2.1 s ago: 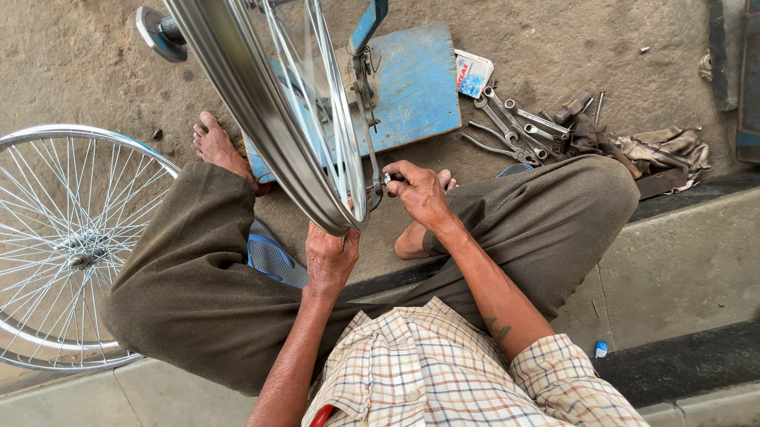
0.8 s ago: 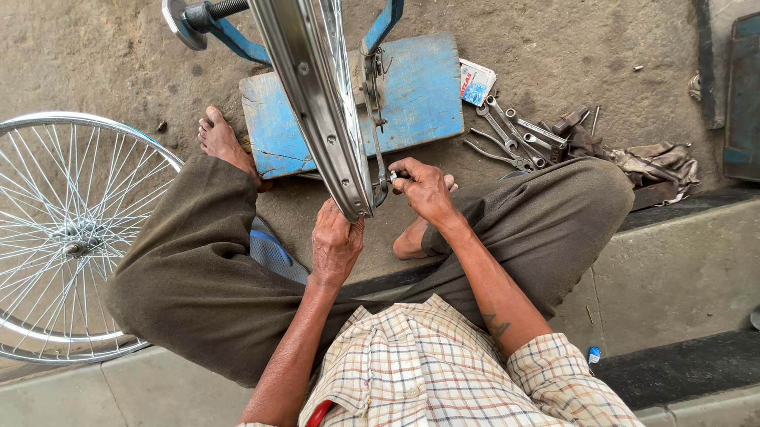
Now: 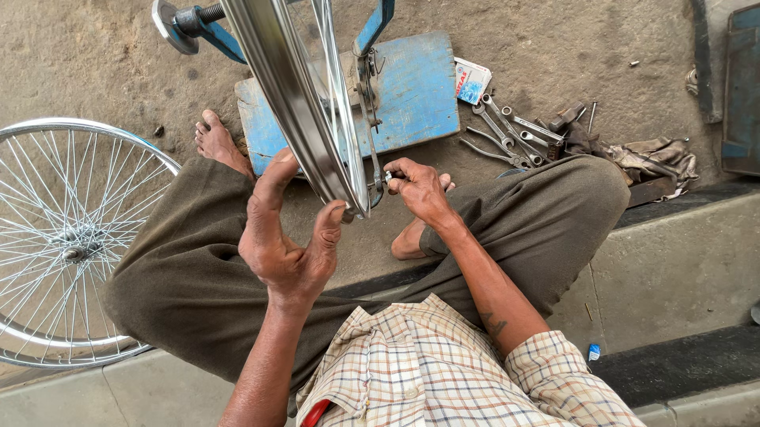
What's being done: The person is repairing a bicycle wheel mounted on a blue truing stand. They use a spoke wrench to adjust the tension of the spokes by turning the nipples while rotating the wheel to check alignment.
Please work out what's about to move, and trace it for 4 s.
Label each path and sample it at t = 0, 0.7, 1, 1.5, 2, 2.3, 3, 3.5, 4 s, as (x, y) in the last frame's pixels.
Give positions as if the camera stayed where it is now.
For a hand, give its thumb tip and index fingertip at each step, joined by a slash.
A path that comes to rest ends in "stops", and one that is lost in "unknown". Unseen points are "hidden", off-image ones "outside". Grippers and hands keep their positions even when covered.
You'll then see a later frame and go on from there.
left hand: (342, 204)/(290, 165) (353, 206)/(312, 170) (354, 208)/(315, 175) (329, 184)/(317, 160) (361, 228)/(339, 201) (361, 224)/(349, 208) (355, 224)/(344, 204) (361, 223)/(354, 211) (362, 225)/(354, 212)

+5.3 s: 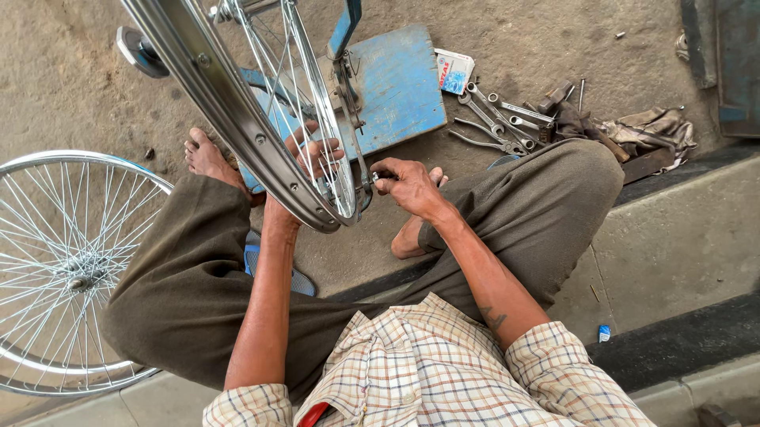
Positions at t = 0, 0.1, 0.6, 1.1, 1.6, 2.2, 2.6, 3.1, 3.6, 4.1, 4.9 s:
small round spoke wrench: (384, 174) (384, 173) (390, 172) (382, 150) (366, 152) (347, 165) (346, 178) (351, 182) (384, 149) (366, 168) (356, 174)
left hand: (315, 145)/(313, 126) (314, 145)/(313, 128) (314, 144)/(312, 128) (314, 147)/(313, 130) (316, 148)/(317, 135) (317, 148)/(318, 135) (337, 170)/(320, 139) (344, 187)/(339, 163) (348, 186)/(341, 167) (355, 180)/(334, 179) (339, 173)/(328, 191)
right hand: (377, 184)/(373, 169) (377, 185)/(373, 170) (378, 176)/(377, 167) (388, 151)/(380, 134) (377, 150)/(370, 136) (353, 168)/(350, 157) (346, 187)/(345, 176) (352, 180)/(348, 176) (387, 146)/(379, 137) (368, 168)/(359, 158) (353, 182)/(341, 167)

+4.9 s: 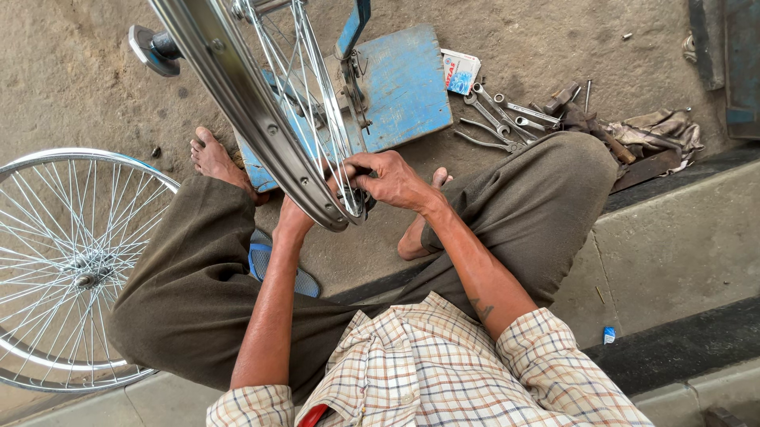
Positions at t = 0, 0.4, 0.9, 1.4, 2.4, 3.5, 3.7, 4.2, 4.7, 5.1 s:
small round spoke wrench: (357, 174) (367, 149) (358, 158) (350, 171) (357, 170) (382, 148) stops
left hand: (341, 173)/(331, 192) (339, 157)/(331, 138) (341, 162)/(329, 140) (336, 169)/(329, 147) (341, 176)/(334, 158) (355, 168)/(344, 165) (356, 174)/(349, 169) (319, 206)/(339, 186) (341, 187)/(353, 181) (349, 198)/(355, 174)
right hand: (354, 183)/(343, 167) (365, 154)/(362, 138) (362, 161)/(357, 146) (350, 173)/(344, 162) (354, 176)/(347, 163) (375, 150)/(372, 138) (375, 150)/(371, 138) (380, 145)/(375, 134) stops

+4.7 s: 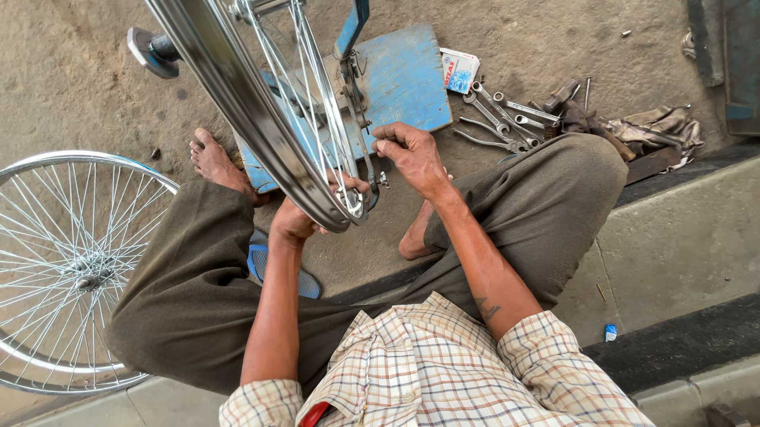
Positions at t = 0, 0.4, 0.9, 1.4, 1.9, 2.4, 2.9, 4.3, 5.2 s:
chrome spoked bicycle wheel: (271, 104) (267, 104) (265, 102) (264, 101) (261, 100) (267, 105) (255, 107) (265, 94) (227, 85)
small round spoke wrench: (379, 146) (378, 148) (360, 172) (353, 172) (349, 166) (368, 138) (410, 150) hidden hidden
left hand: (340, 189)/(352, 183) (348, 199)/(354, 175) (353, 185)/(339, 166) (335, 171)/(331, 160) (319, 171)/(316, 161) (334, 158)/(316, 136) (347, 154)/(324, 137) (194, 57)/outside (339, 229)/(333, 205)
right hand: (381, 144)/(373, 134) (381, 146)/(374, 137) (362, 177)/(353, 161) (351, 183)/(349, 166) (352, 181)/(343, 159) (374, 137)/(369, 125) (407, 130)/(404, 128) (386, 169)/(386, 161) (373, 180)/(372, 173)

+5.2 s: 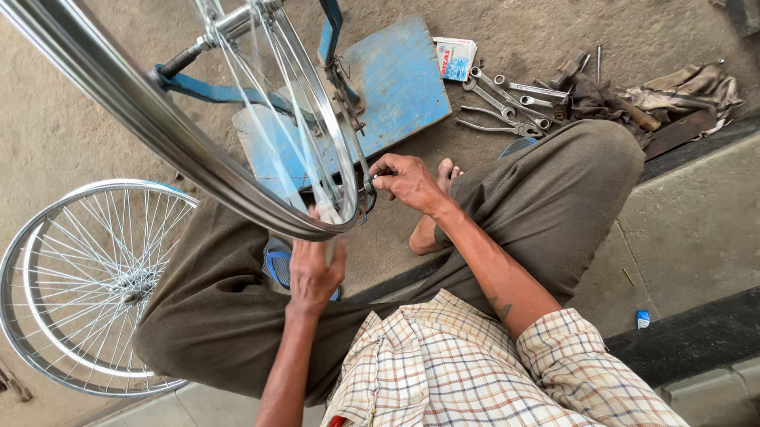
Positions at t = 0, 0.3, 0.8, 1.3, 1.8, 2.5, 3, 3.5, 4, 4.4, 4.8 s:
chrome spoked bicycle wheel: (214, 109) (213, 111) (213, 110) (214, 108) (230, 109) (236, 108) (229, 114) (281, 123) (292, 126) (292, 128) (277, 137)
left hand: (339, 236)/(328, 213) (325, 230)/(314, 213) (319, 235)/(316, 217) (296, 227)/(287, 203) (269, 221)/(255, 180) (244, 197)/(183, 147) (326, 227)/(326, 191) (336, 216)/(331, 208) (325, 215)/(314, 193) (319, 217)/(312, 194) (303, 216)/(278, 180)

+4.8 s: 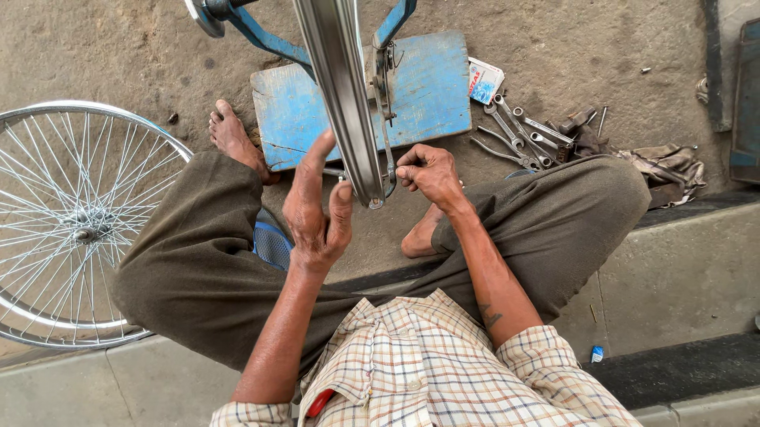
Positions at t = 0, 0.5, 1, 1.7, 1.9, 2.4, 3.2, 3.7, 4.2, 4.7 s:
left hand: (345, 182)/(328, 139) (369, 158)/(323, 98) (372, 155)/(324, 98) (366, 154)/(336, 100) (369, 151)/(340, 94) (350, 210)/(345, 178) (376, 214)/(364, 185) (377, 210)/(364, 182) (380, 206)/(370, 187) (377, 205)/(373, 195)

